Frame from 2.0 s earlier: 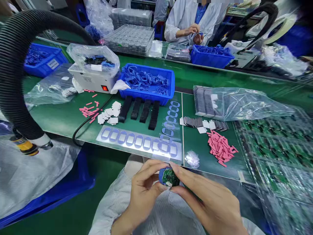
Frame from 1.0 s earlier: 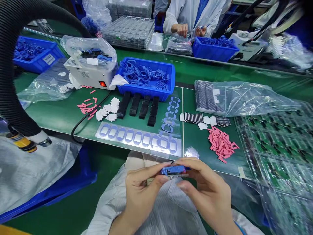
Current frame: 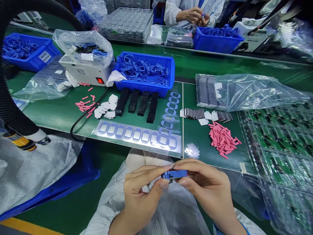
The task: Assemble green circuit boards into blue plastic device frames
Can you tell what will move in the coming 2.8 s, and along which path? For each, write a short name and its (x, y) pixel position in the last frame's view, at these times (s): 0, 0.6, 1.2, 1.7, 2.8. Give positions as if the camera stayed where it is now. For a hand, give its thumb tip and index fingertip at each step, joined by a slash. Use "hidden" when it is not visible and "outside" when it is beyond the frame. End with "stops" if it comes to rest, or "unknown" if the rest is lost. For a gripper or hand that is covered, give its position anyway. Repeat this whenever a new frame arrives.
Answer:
blue frame with green circuit board: (174, 175) (177, 179) (178, 173) (175, 176) (181, 174)
left hand: (170, 179)/(175, 167) (173, 185)/(177, 169) (172, 174)/(177, 166) (183, 190)/(177, 163) (184, 186)/(181, 164)
right hand: (177, 178)/(173, 171) (186, 182)/(178, 173) (183, 174)/(177, 173) (184, 191)/(183, 166) (192, 181)/(187, 163)

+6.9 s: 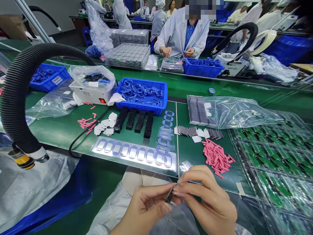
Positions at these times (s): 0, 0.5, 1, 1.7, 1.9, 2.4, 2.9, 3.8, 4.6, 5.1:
dark glass display panel: (170, 195) (173, 199) (164, 178) (171, 199) (173, 208) (171, 203) (173, 204) (163, 183) (185, 162) (186, 160)
left hand: (171, 206)/(178, 185) (179, 212)/(183, 185) (168, 182)/(165, 173) (173, 202)/(174, 183) (162, 208)/(188, 212) (174, 215)/(177, 192) (181, 219)/(181, 190) (169, 191)/(164, 173) (160, 167)/(166, 159) (154, 99)/(155, 95)
right hand: (180, 185)/(176, 190) (180, 187)/(179, 196) (200, 183)/(198, 186) (172, 199)/(165, 189) (169, 222)/(172, 200) (181, 190)/(178, 198) (181, 192)/(178, 199) (191, 171)/(189, 165) (188, 169)/(178, 159) unknown

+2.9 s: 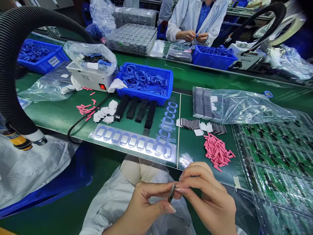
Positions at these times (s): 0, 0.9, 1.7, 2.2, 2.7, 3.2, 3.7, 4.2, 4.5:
dark glass display panel: (172, 193) (161, 172) (186, 153) (187, 151) (187, 150) (184, 148) (187, 157) (179, 174) (163, 183)
blue plastic device frame: hidden hidden hidden hidden hidden (163, 77) (172, 158) (158, 184) (155, 185)
left hand: (179, 207)/(180, 179) (168, 180)/(164, 162) (160, 156)/(166, 150) (158, 88)/(159, 84) (158, 87)/(160, 83) (169, 81)/(167, 82) (172, 157)/(169, 154) (151, 190)/(158, 194) (143, 187)/(160, 170)
right hand: (180, 182)/(177, 188) (190, 162)/(188, 156) (189, 160)/(178, 150) unknown

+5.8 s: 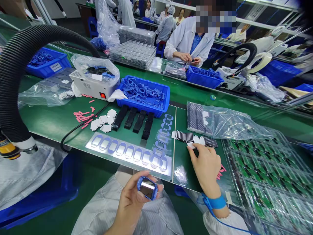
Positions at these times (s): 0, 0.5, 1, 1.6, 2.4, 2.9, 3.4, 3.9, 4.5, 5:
dark glass display panel: (147, 188) (154, 191) (160, 207) (168, 218) (142, 203) (65, 234) outside (45, 180) (60, 174) (62, 223)
blue plastic device frame: (147, 188) (154, 191) (160, 206) (168, 218) (142, 203) (65, 234) outside (45, 180) (60, 174) (62, 223)
white backlight plate: (191, 146) (180, 154) (172, 191) (178, 197) (156, 190) (76, 215) (32, 166) (46, 161) (50, 183) (97, 201)
left hand: (141, 188)/(147, 174) (148, 187)/(159, 181) (154, 201)/(171, 201) (163, 216)/(178, 214) (136, 191)/(149, 197) outside/(82, 222) outside (47, 176)/(51, 173) (61, 170)/(65, 167) (46, 228)/(76, 201)
right hand: (189, 145)/(192, 145) (179, 157)/(182, 151) (172, 200)/(169, 182) (170, 211)/(164, 191) (179, 194)/(174, 189) (110, 209)/(95, 201) (42, 164)/(34, 167) (54, 160)/(50, 160) (64, 180)/(65, 178) (125, 189)/(113, 194)

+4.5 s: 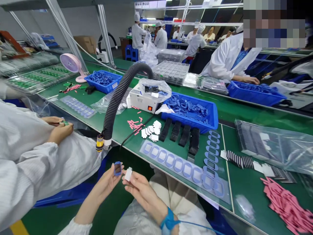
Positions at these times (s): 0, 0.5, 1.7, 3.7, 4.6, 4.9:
dark glass display panel: (118, 168) (172, 211) hidden (126, 174) (217, 216) (222, 221)
blue plastic device frame: (118, 168) (172, 211) (203, 211) (126, 174) (217, 216) (222, 221)
white backlight plate: (129, 174) (202, 202) (210, 217) hidden (233, 227) (263, 234)
left hand: (119, 165)/(121, 163) (164, 210)/(173, 196) (205, 220)/(203, 196) (124, 170)/(127, 165) (216, 229)/(207, 198) (219, 233)/(210, 200)
right hand: (129, 174)/(125, 173) (210, 200)/(192, 201) (217, 228)/(215, 220) outside outside/(237, 231) outside/(260, 234)

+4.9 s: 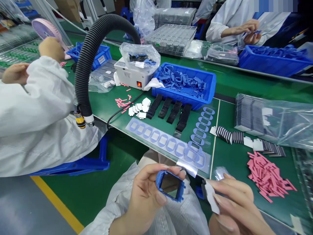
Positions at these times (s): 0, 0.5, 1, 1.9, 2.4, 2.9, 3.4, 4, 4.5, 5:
blue plastic device frame: (170, 185) (180, 188) (179, 178) (195, 182) (194, 186) (192, 181) (194, 183) (194, 188) (191, 186) (194, 191)
white backlight plate: (211, 197) (182, 190) (178, 176) (195, 182) (194, 185) (193, 180) (195, 183) (194, 188) (191, 187) (187, 190)
pink connector strip: hidden hidden hidden (214, 193) (205, 194) (197, 191) (204, 193) (207, 197) (202, 194) hidden
left hand: (163, 195)/(165, 168) (179, 202)/(176, 174) (171, 171)/(176, 164) (189, 174)/(193, 167) (189, 179)/(193, 170) (189, 176)/(191, 167) (190, 181)/(193, 169) (186, 190)/(187, 171) (174, 198)/(169, 175) (180, 199)/(200, 197)
right hand: (217, 210)/(208, 197) (192, 204)/(185, 198) (228, 191)/(224, 178) (232, 197)/(220, 195) (227, 198)/(206, 194) (222, 228)/(199, 199) (206, 204)/(211, 188) (198, 203)/(209, 182) (195, 201)/(200, 182) (191, 200)/(191, 189)

